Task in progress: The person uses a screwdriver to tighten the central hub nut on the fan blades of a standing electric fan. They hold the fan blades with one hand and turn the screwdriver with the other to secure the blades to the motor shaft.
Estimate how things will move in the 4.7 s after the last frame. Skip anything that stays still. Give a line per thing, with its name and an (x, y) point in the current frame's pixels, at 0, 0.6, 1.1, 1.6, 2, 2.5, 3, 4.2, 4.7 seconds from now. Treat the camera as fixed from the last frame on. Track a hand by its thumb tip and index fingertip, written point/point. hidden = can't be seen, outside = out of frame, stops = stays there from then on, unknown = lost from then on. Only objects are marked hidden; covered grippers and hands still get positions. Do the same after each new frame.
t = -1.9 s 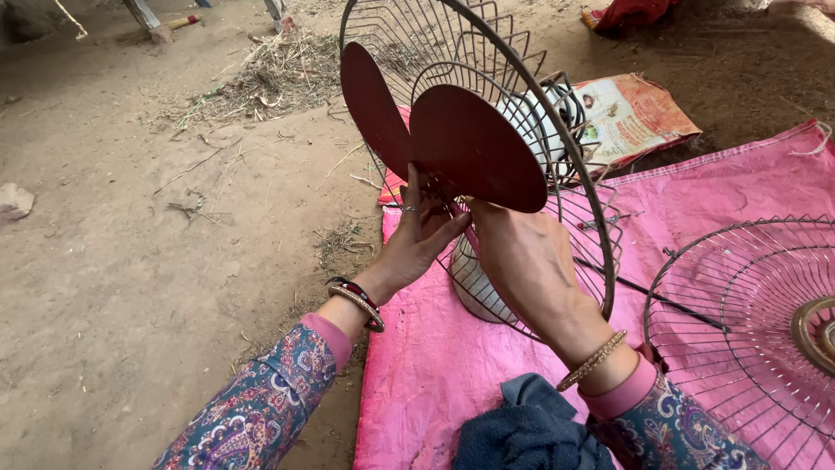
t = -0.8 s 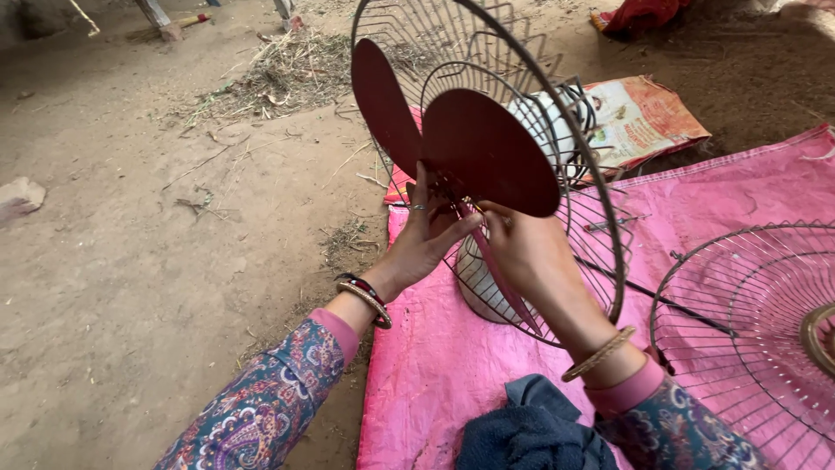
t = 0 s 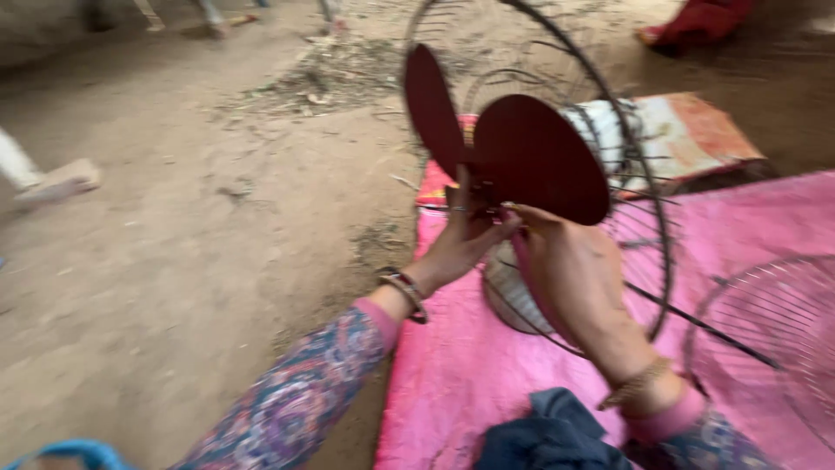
small yellow screwdriver: (509, 208) (510, 216) (537, 232) (523, 216) (527, 221) (534, 220) (533, 219) (531, 203) (525, 193)
left hand: (511, 226)/(459, 158) (516, 229)/(465, 160) (523, 233)/(466, 159) (521, 228)/(469, 162) (516, 230)/(463, 160) (518, 226)/(462, 159) (518, 223)/(461, 161) (519, 205)/(459, 179) (514, 199)/(459, 186)
right hand: (511, 235)/(511, 208) (523, 240)/(510, 211) (537, 237)/(528, 222) (533, 225)/(520, 204) (516, 230)/(525, 212) (526, 221)/(527, 204) (527, 224)/(525, 206) (533, 206)/(530, 196) (536, 199)/(530, 194)

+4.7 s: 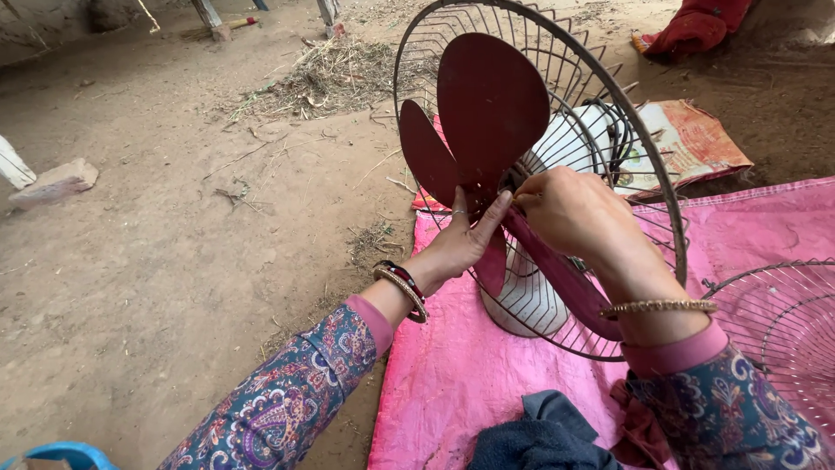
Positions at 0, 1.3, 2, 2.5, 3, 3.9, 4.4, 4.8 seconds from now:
left hand: (505, 203)/(452, 188) (505, 212)/(460, 186) (506, 213)/(459, 191) (506, 217)/(456, 192) (518, 221)/(451, 186) (517, 211)/(456, 189) (519, 210)/(457, 192) (525, 214)/(463, 185)
right hand: (528, 203)/(522, 198) (525, 206)/(530, 209) (539, 203)/(550, 207) (551, 188)/(562, 200) (555, 196)/(571, 213) (548, 178)/(542, 187) (557, 190)/(559, 202) (540, 190)/(529, 192)

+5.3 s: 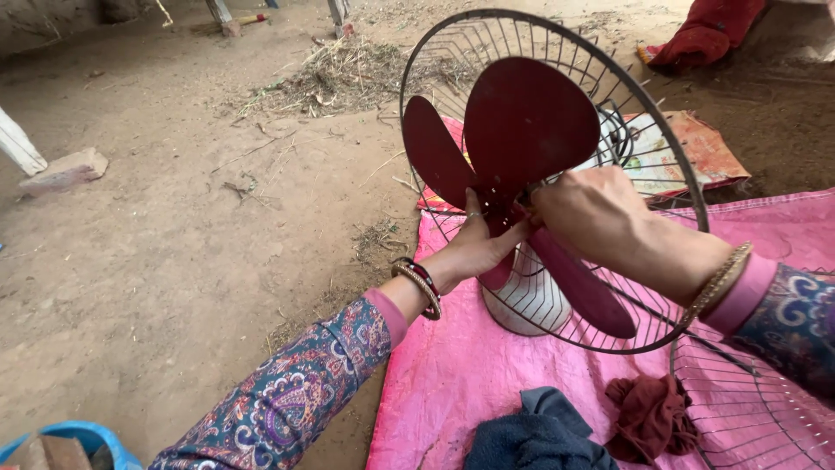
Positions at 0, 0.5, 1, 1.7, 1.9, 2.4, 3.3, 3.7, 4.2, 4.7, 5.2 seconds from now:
dark red fan blade assembly: (501, 195) (501, 190) (503, 193) (498, 188) (500, 189) (483, 186) (497, 188) (502, 189) (489, 188) (495, 188) (497, 190)
small yellow screwdriver: (527, 209) (523, 199) (532, 208) (554, 187) (546, 211) (537, 154) (499, 180) (556, 205) (547, 206) (529, 195) (526, 199)
left hand: (539, 223)/(462, 187) (528, 217)/(487, 184) (538, 226)/(469, 185) (519, 205)/(437, 146) (531, 194)/(446, 119) (506, 174)/(420, 139) (528, 207)/(450, 145) (542, 190)/(461, 131) (489, 186)/(439, 148) (520, 205)/(448, 149) (522, 212)/(451, 152)
right hand: (563, 207)/(568, 216) (558, 192)/(552, 196) (564, 210)/(568, 215) (559, 198)/(581, 206) (578, 217)/(578, 218) (572, 183)/(574, 171) (535, 223)/(544, 201) (583, 252)/(596, 222) (581, 235)/(582, 219) (574, 206)/(543, 191) (564, 200)/(555, 207)

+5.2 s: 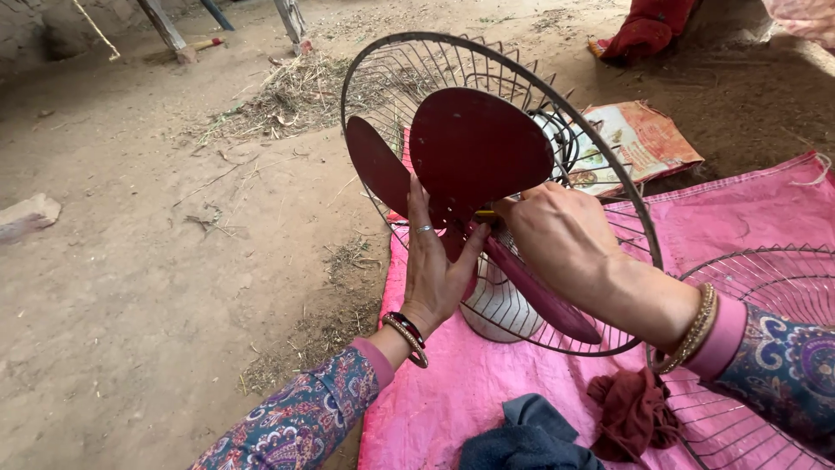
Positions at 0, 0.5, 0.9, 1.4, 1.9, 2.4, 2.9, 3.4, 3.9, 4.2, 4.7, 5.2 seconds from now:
dark red fan blade assembly: (458, 209) (457, 209) (455, 207) (454, 202) (452, 200) stops
left hand: (484, 229)/(409, 174) (484, 229)/(408, 176) (479, 229)/(408, 171) (475, 221)/(404, 175) (471, 218)/(402, 175) (469, 217)/(403, 180) (471, 216)/(399, 184) (477, 216)/(405, 184) (478, 220)/(406, 179) stops
right hand: (524, 212)/(518, 219) (525, 222)/(495, 212) (503, 231)/(496, 232) (502, 221)/(493, 218) (505, 223)/(493, 216) (532, 196)/(506, 190) (527, 197)/(507, 198) (519, 196)/(505, 195) (518, 197)/(505, 203) (513, 213)/(514, 217) (512, 210)/(493, 207) (509, 210)/(480, 191)

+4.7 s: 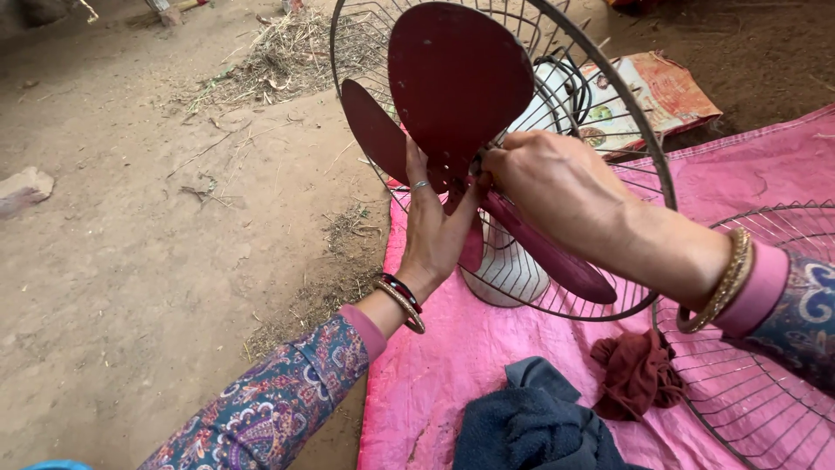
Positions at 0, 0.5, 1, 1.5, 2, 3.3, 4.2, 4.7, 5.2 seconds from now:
right hand: (524, 167)/(503, 164) (521, 165)/(488, 146) (518, 171)/(523, 173) (508, 162)/(493, 160) (516, 163)/(501, 161) (520, 164)/(519, 169) (512, 164)/(525, 167) (526, 166)/(523, 157) (522, 178)/(515, 156)

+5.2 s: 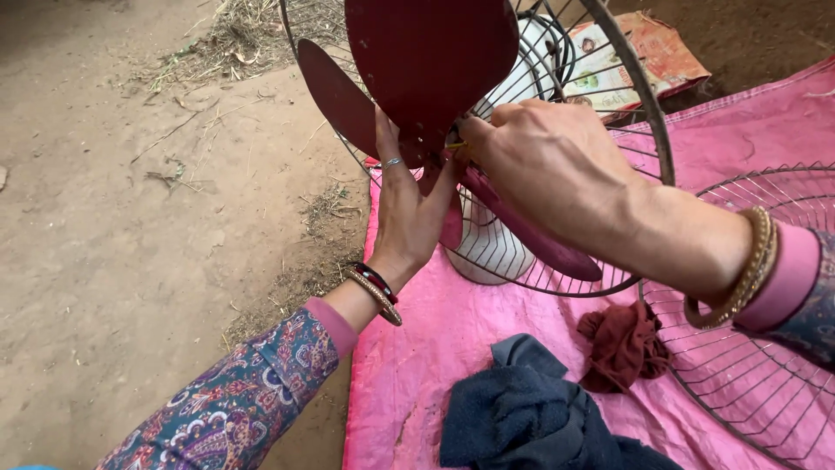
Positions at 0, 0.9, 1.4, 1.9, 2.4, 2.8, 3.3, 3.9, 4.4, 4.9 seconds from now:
right hand: (505, 156)/(497, 132) (482, 156)/(483, 128) (476, 150)/(476, 121) (495, 152)/(490, 127) (493, 157)/(491, 140) (489, 167)/(485, 141) (483, 158)/(483, 146) (494, 162)/(488, 144) (487, 153)/(486, 137) (487, 152)/(483, 128)

